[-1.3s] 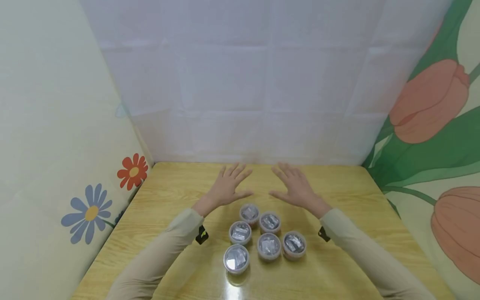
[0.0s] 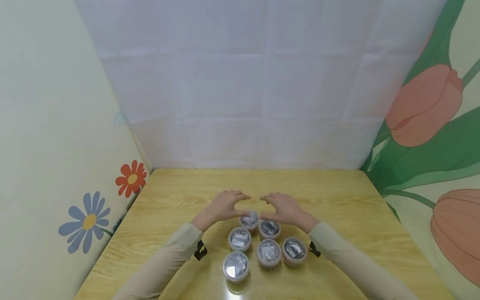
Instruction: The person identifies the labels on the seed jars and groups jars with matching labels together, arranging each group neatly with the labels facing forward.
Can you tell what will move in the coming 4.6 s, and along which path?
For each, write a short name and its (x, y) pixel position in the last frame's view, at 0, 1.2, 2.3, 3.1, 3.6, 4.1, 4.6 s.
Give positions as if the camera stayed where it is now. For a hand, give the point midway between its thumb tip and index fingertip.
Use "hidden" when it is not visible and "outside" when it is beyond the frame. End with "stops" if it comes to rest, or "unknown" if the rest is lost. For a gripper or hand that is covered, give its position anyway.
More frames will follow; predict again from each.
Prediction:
small lidded seed jar: (249, 221) (250, 220) (250, 215) (255, 209) (257, 205) (257, 204) (257, 201)
left hand: (242, 207) (242, 218) (243, 215) (247, 207) (246, 205) (247, 204) (247, 200)
right hand: (251, 208) (248, 221) (247, 217) (248, 210) (250, 206) (252, 203) (253, 198)

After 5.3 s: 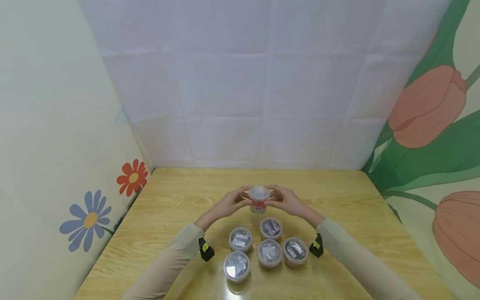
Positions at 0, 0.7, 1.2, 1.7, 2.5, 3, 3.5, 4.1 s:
small lidded seed jar: (259, 199) (259, 198) (258, 195) (257, 193) stops
left hand: (245, 195) (246, 194) (245, 189) stops

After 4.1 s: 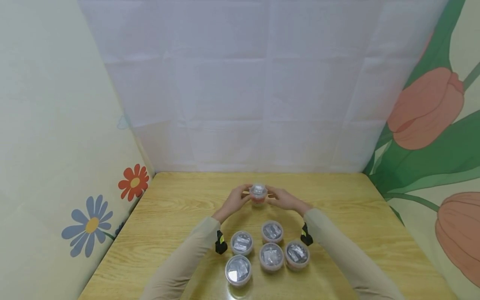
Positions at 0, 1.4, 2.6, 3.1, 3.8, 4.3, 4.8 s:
left hand: (245, 191) (246, 193) (245, 193) (248, 197) (251, 205) (254, 209) (256, 218)
right hand: (257, 193) (259, 196) (265, 198) (266, 197) (268, 202) (269, 208) (269, 216)

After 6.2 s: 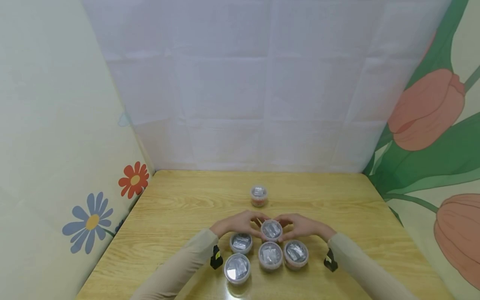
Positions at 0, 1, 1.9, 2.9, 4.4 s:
small lidded seed jar: (271, 230) (271, 224) (268, 212) (269, 202) (265, 195)
left hand: (260, 229) (259, 222) (258, 211) (255, 197) (253, 191)
right hand: (267, 231) (266, 223) (265, 212) (264, 204) (263, 197)

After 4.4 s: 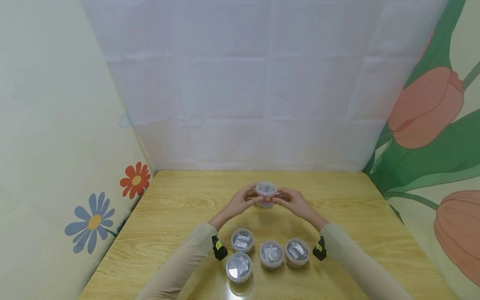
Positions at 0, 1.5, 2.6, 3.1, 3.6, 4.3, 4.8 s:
small lidded seed jar: (265, 194) (260, 198) (259, 205) (259, 211) stops
left hand: (253, 191) (247, 196) (246, 201) (246, 207) (247, 209) (246, 209) (241, 207)
right hand: (264, 196) (260, 199) (260, 202) (259, 208) (259, 210) (260, 210) (264, 210)

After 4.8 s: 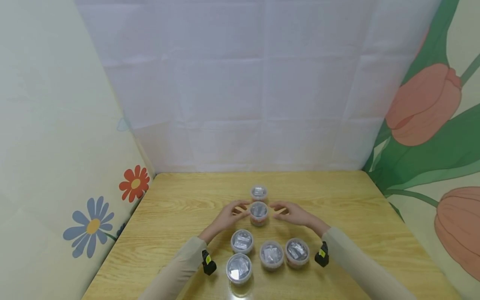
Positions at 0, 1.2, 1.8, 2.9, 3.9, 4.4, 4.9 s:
left hand: (241, 208) (244, 217) (246, 224) (251, 232) (254, 245) (255, 250) (255, 251)
right hand: (264, 211) (268, 222) (268, 226) (267, 236) (267, 248) (268, 253) (267, 252)

